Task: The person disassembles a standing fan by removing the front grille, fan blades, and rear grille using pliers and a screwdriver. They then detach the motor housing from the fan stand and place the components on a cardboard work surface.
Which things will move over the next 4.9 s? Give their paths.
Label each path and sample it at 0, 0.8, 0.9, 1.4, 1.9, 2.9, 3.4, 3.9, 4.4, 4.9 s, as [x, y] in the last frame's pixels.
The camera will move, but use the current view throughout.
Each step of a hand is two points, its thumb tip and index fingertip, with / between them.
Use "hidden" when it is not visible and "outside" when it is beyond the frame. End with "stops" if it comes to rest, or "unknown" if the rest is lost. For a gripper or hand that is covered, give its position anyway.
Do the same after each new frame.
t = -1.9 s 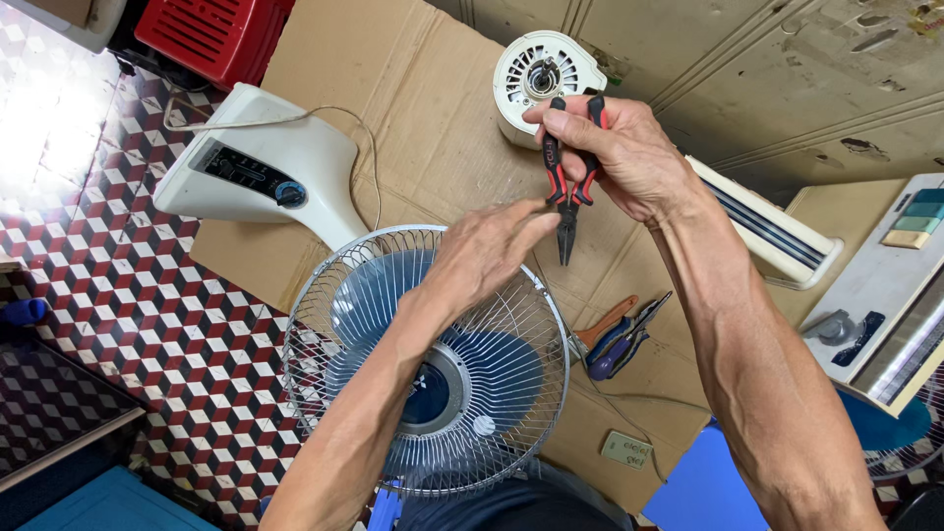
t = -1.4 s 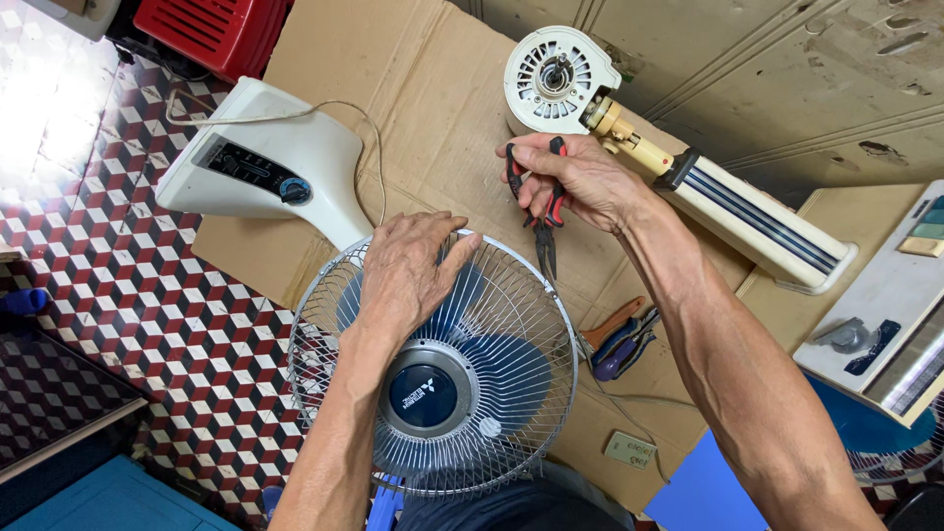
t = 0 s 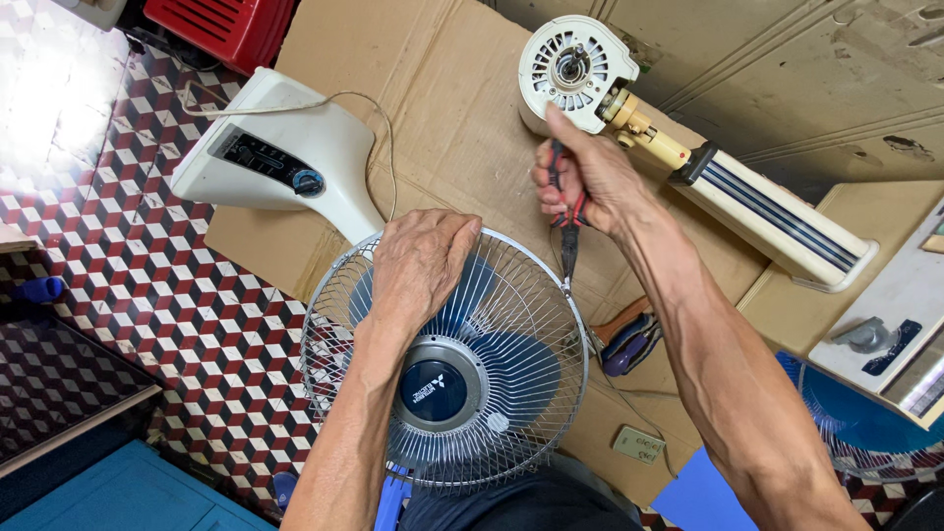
red and black pliers: [568, 214] [676, 343] [676, 340] [696, 322] stops
front wire grille with dark badge: [437, 381] [437, 381] [437, 381] [437, 381] [431, 346] [424, 348] [402, 381] [482, 519] outside outside
left hand: [477, 228]/[472, 222] [574, 302]/[561, 281] [568, 300]/[561, 285] [573, 303]/[557, 263] [291, 411]/[308, 382] [292, 392]/[312, 363] [285, 388]/[281, 355] outside/[269, 514] outside outside
right hand: [548, 107]/[547, 161] [748, 385]/[712, 376] [735, 383]/[701, 344] [671, 355]/[646, 344] [568, 214]/[563, 236] [593, 244]/[577, 244] [503, 333]/[541, 288] [760, 420]/[711, 330] outside/[847, 527] outside/[816, 511]

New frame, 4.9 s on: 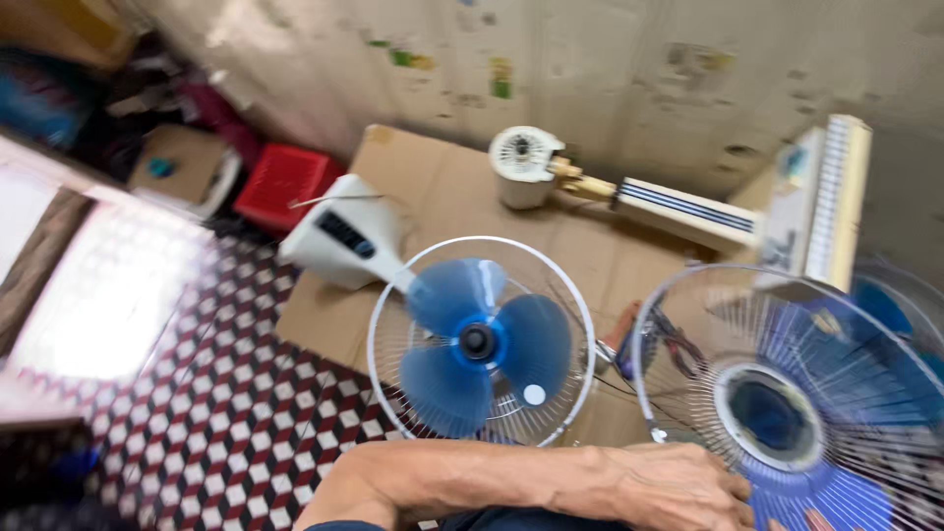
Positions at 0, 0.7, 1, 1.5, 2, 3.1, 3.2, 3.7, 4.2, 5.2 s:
front wire grille with dark badge: [774, 413] [384, 329] [289, 344] [415, 300] outside outside outside [786, 518] stops
light blue three-blade propeller with white sticker: [476, 342] [476, 342] [476, 342] [476, 342] [476, 342] [476, 342] [476, 342] [476, 342] [476, 342] [438, 310]
black blade cap knob: [475, 342] [475, 342] [475, 342] [475, 342] [475, 342] [475, 342] [475, 342] [475, 342] [475, 342] [447, 308]
left hand: outside/[749, 526] [318, 459]/[340, 419] [239, 463]/[259, 426] [294, 421]/[321, 373] outside outside/[698, 524] outside/[680, 519] outside [437, 456]/[442, 427] [436, 330]/[433, 286]
right hand: [845, 426]/[762, 391] [503, 412]/[501, 335] [374, 409]/[406, 361] [481, 409]/[510, 360] outside outside outside outside [642, 500]/[637, 467] [429, 318]/[448, 302]

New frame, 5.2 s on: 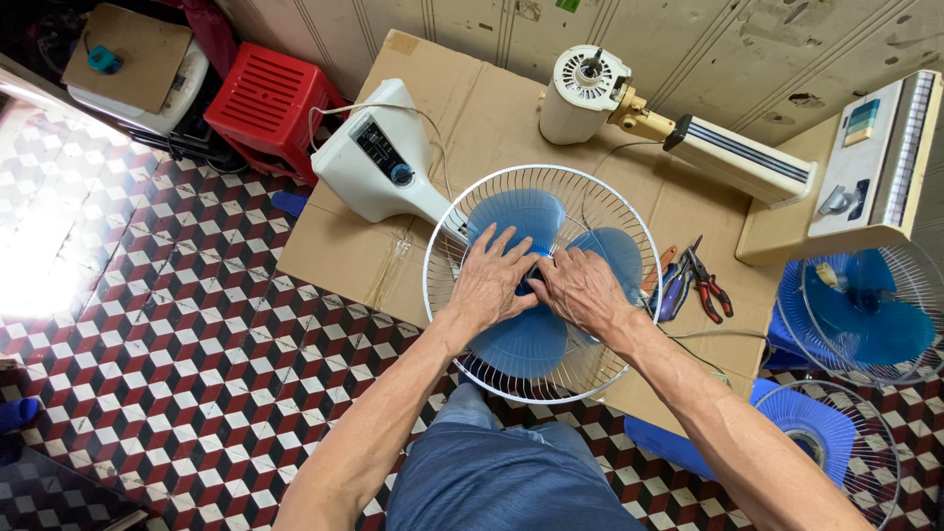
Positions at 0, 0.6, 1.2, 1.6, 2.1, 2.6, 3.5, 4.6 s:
black blade cap knob: [537, 274] [542, 274] [535, 280] [531, 283] [525, 276] [539, 280] [744, 500] [784, 476]
left hand: [538, 298]/[534, 251] [531, 297]/[532, 253] [524, 310]/[528, 260] [526, 307]/[529, 261] [528, 298]/[534, 255] [534, 304]/[536, 259] [679, 451]/[673, 442] [691, 425]/[684, 414]
right hand: [534, 285]/[553, 269] [527, 275]/[559, 282] [526, 287]/[553, 268] [535, 291]/[544, 279] [532, 289]/[539, 271] [541, 285]/[552, 270] [769, 508]/[747, 502] [699, 434]/[689, 430]

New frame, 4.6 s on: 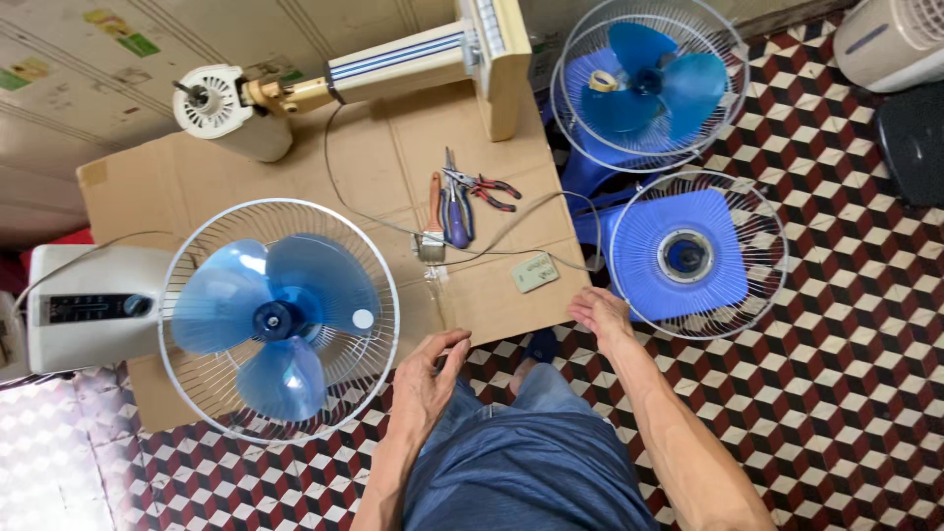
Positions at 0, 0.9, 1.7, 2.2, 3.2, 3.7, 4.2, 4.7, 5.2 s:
red and black pliers: [484, 187] [496, 171] [268, 372] [266, 366] [254, 348] [253, 340] [285, 340] [333, 300] [284, 296]
left hand: [462, 346]/[462, 334] [252, 346]/[236, 339] [221, 361]/[218, 345] [285, 352]/[248, 312] [293, 338]/[257, 291] [291, 336]/[267, 289] [274, 338]/[267, 292] [273, 336]/[262, 320] [272, 331]/[270, 326]
right hand: [584, 289]/[581, 288] [502, 178]/[512, 173] [295, 362]/[294, 380] [299, 355]/[293, 372] [283, 342]/[282, 365] [281, 344]/[279, 369] [304, 339]/[311, 362] [325, 314]/[344, 328] [277, 307]/[288, 277]

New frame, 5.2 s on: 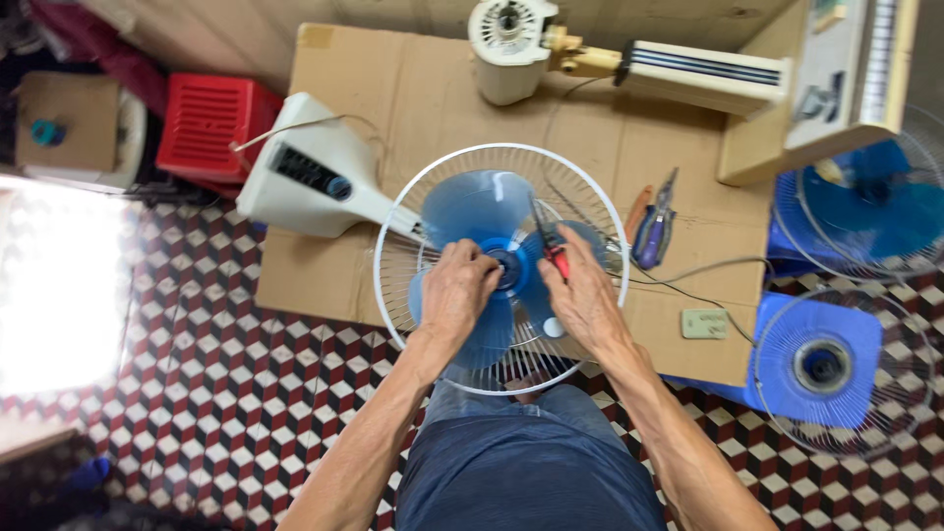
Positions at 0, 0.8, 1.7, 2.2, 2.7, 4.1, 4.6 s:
red and black pliers: [553, 251] [657, 250] stops
left hand: [497, 274]/[494, 267] [498, 272]/[487, 264] [483, 297]/[487, 242] stops
right hand: [541, 259]/[556, 232] [637, 288]/[650, 281] [493, 277]/[506, 267] [492, 279]/[496, 265] [503, 289]/[504, 258] [509, 295]/[521, 249] [507, 298]/[517, 254]

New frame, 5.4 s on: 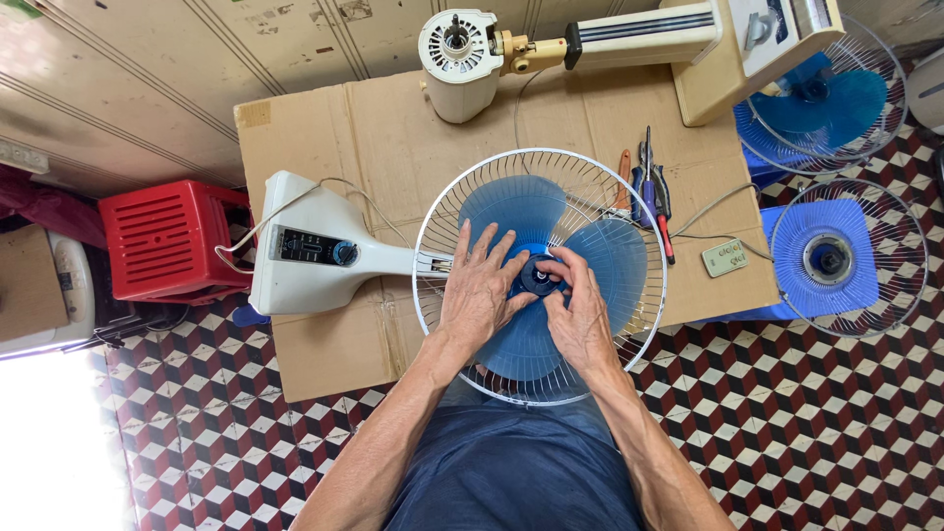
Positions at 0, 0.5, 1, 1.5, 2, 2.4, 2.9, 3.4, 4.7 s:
left hand: [534, 305]/[526, 252] [532, 304]/[524, 253] [532, 304]/[525, 252] [528, 304]/[522, 253] [529, 304]/[524, 252] [529, 304]/[524, 254] [529, 302]/[523, 253] [530, 304]/[524, 253] [526, 292]/[517, 275]
right hand: [557, 297]/[555, 250] [560, 299]/[561, 251] [554, 300]/[557, 251] [562, 304]/[565, 255] [555, 300]/[559, 251] [555, 300]/[560, 252] [557, 302]/[559, 252] [560, 299]/[559, 250] [692, 249]/[697, 248]

